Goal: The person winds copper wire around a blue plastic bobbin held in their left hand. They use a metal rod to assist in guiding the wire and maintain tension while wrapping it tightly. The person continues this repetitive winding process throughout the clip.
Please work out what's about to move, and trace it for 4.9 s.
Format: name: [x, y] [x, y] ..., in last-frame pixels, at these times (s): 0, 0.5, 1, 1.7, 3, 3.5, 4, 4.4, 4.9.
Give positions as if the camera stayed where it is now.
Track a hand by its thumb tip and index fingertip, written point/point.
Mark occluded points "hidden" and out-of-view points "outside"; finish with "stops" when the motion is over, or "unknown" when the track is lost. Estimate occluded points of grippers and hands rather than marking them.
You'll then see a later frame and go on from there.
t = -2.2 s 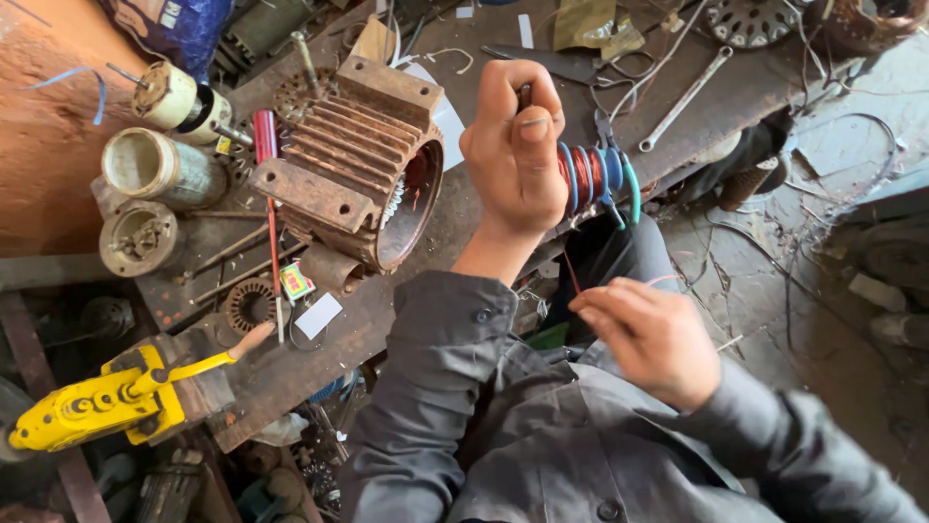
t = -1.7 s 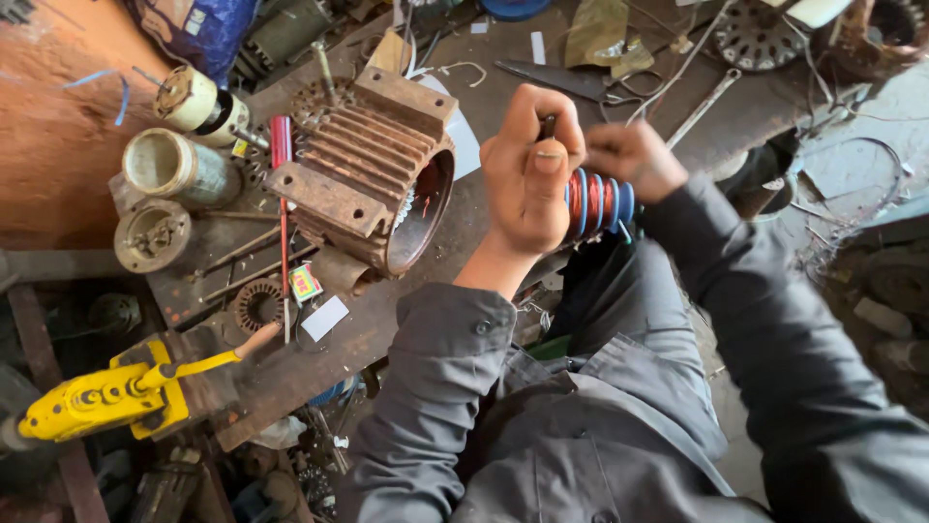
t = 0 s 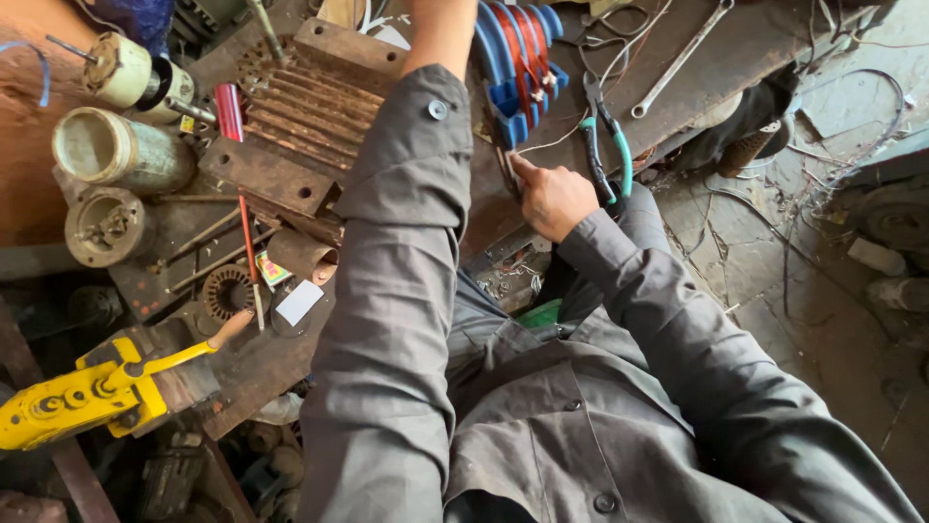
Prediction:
blue plastic bobbin with copper coils and metal handle: hidden hidden hidden [575, 175] [562, 178] [560, 159] [578, 168] [561, 158] [557, 162]
right hand: [526, 186]/[509, 153] [539, 200]/[522, 161] [607, 240]/[607, 236] [562, 151]/[562, 160] [564, 91]/[560, 84] [551, 242]/[550, 237] [572, 67]/[575, 72] [552, 169]/[548, 176] [575, 234]/[577, 229]

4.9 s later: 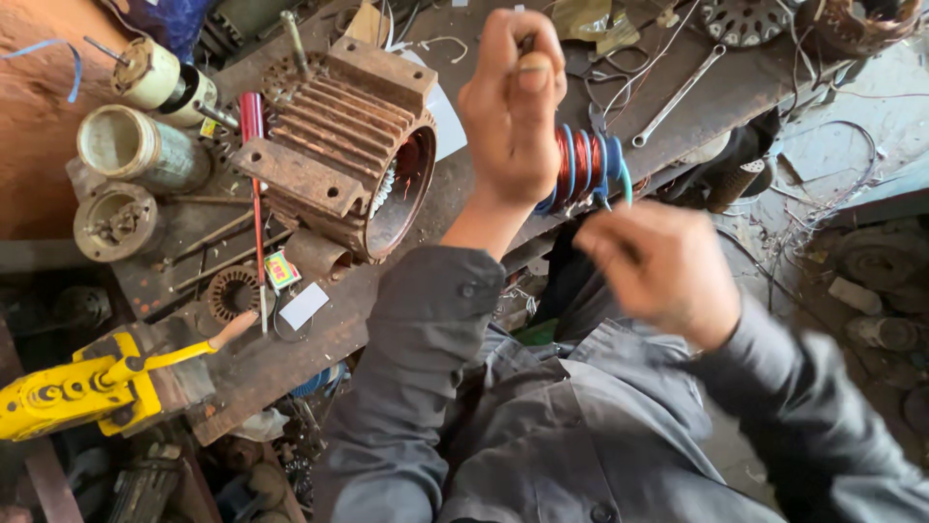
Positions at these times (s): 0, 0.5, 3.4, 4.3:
blue plastic bobbin with copper coils and metal handle: [578, 166] [564, 168] hidden [623, 186]
left hand: [538, 59]/[553, 57] [506, 86]/[534, 87] unknown
right hand: [586, 240]/[587, 236] [557, 121]/[556, 111] [644, 186]/[639, 181] [552, 141]/[547, 150]

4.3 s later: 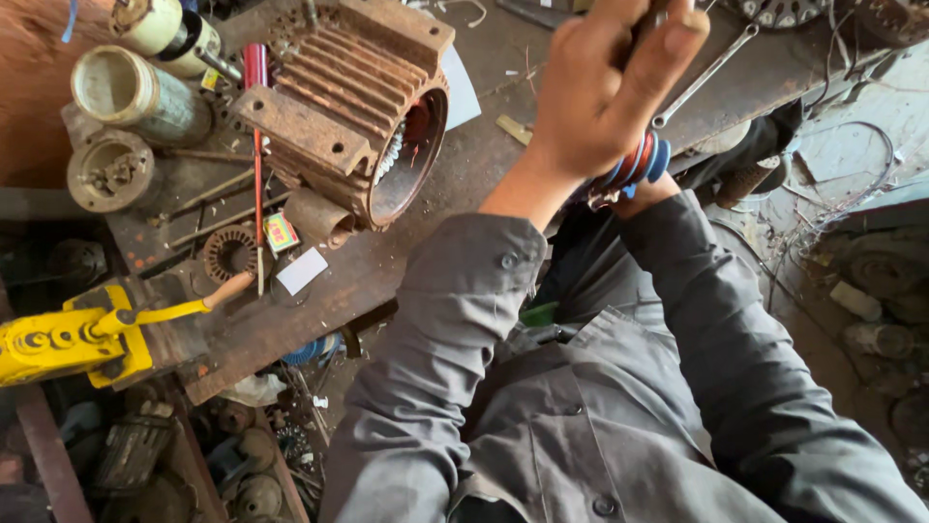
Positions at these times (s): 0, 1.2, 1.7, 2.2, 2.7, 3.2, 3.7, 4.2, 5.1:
blue plastic bobbin with copper coils and metal handle: [634, 161] [615, 134] [632, 159] [626, 127] [622, 138] [626, 136] [623, 157] [614, 149] [627, 147]
left hand: [677, 36]/[672, 17] outside/[601, 13] [651, 59]/[647, 45] [613, 9]/[614, 1] [620, 35]/[616, 26] [606, 27]/[606, 30] [627, 40]/[616, 38] [622, 39]/[624, 39] [619, 45]/[614, 37]
right hand: [562, 118]/[556, 129] [624, 176]/[624, 169] [604, 122]/[603, 118] [581, 254]/[577, 253] [616, 57]/[618, 61] [576, 191]/[574, 205] [630, 127]/[623, 128] [583, 165]/[578, 150] [639, 118]/[647, 120]

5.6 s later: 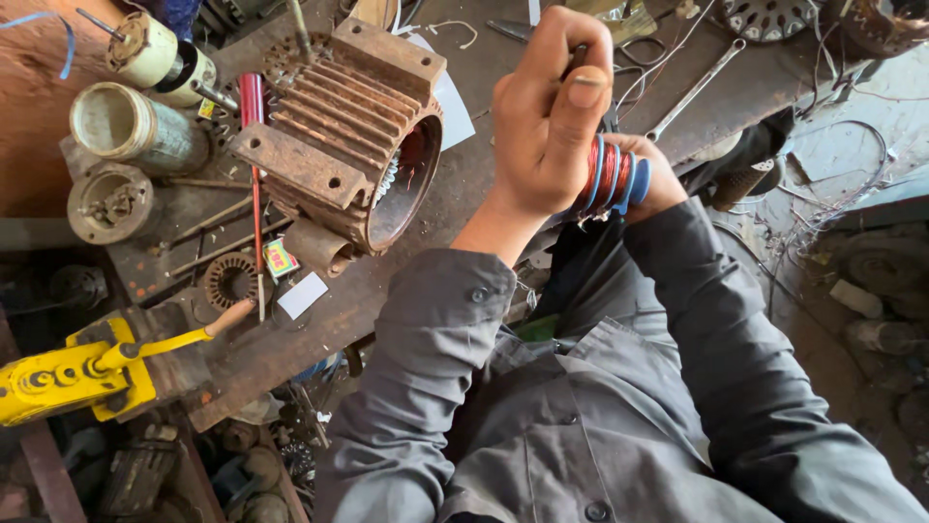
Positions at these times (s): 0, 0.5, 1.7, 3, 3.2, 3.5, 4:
copper wire strand: hidden [567, 220] hidden hidden hidden [580, 244] hidden
left hand: [596, 73]/[600, 72] [561, 23]/[573, 28] [583, 53]/[599, 53] [589, 98]/[598, 100] [560, 80]/[577, 81] [586, 82]/[588, 74] [606, 92]/[609, 87]
right hand: [592, 160]/[580, 152] [565, 242]/[566, 249] [568, 216]/[564, 212] [585, 161]/[576, 152] [561, 216]/[558, 199] [581, 277]/[579, 274] [607, 109]/[599, 107]

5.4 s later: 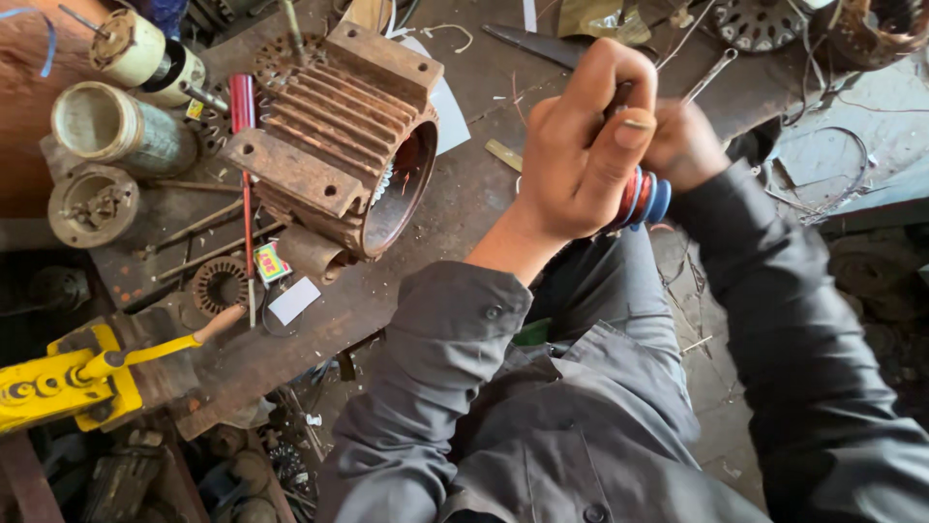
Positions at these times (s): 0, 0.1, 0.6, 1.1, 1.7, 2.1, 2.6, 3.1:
blue plastic bobbin with copper coils and metal handle: [637, 199] [635, 195] [641, 175] [639, 194] [639, 183] [649, 204] [645, 214] [576, 230]
left hand: [642, 111]/[637, 101] [638, 106]/[633, 97] [622, 90]/[614, 77] [641, 118]/[633, 106] [620, 116]/[610, 92] [647, 159]/[632, 120] [650, 156]/[651, 117] [552, 210]/[538, 195]
right hand: [612, 136]/[606, 128] [591, 165]/[585, 144] [598, 290]/[591, 281] [606, 137]/[606, 129] [602, 277]/[595, 266] [652, 158]/[650, 157] [610, 154]/[601, 128] [590, 188]/[585, 189]

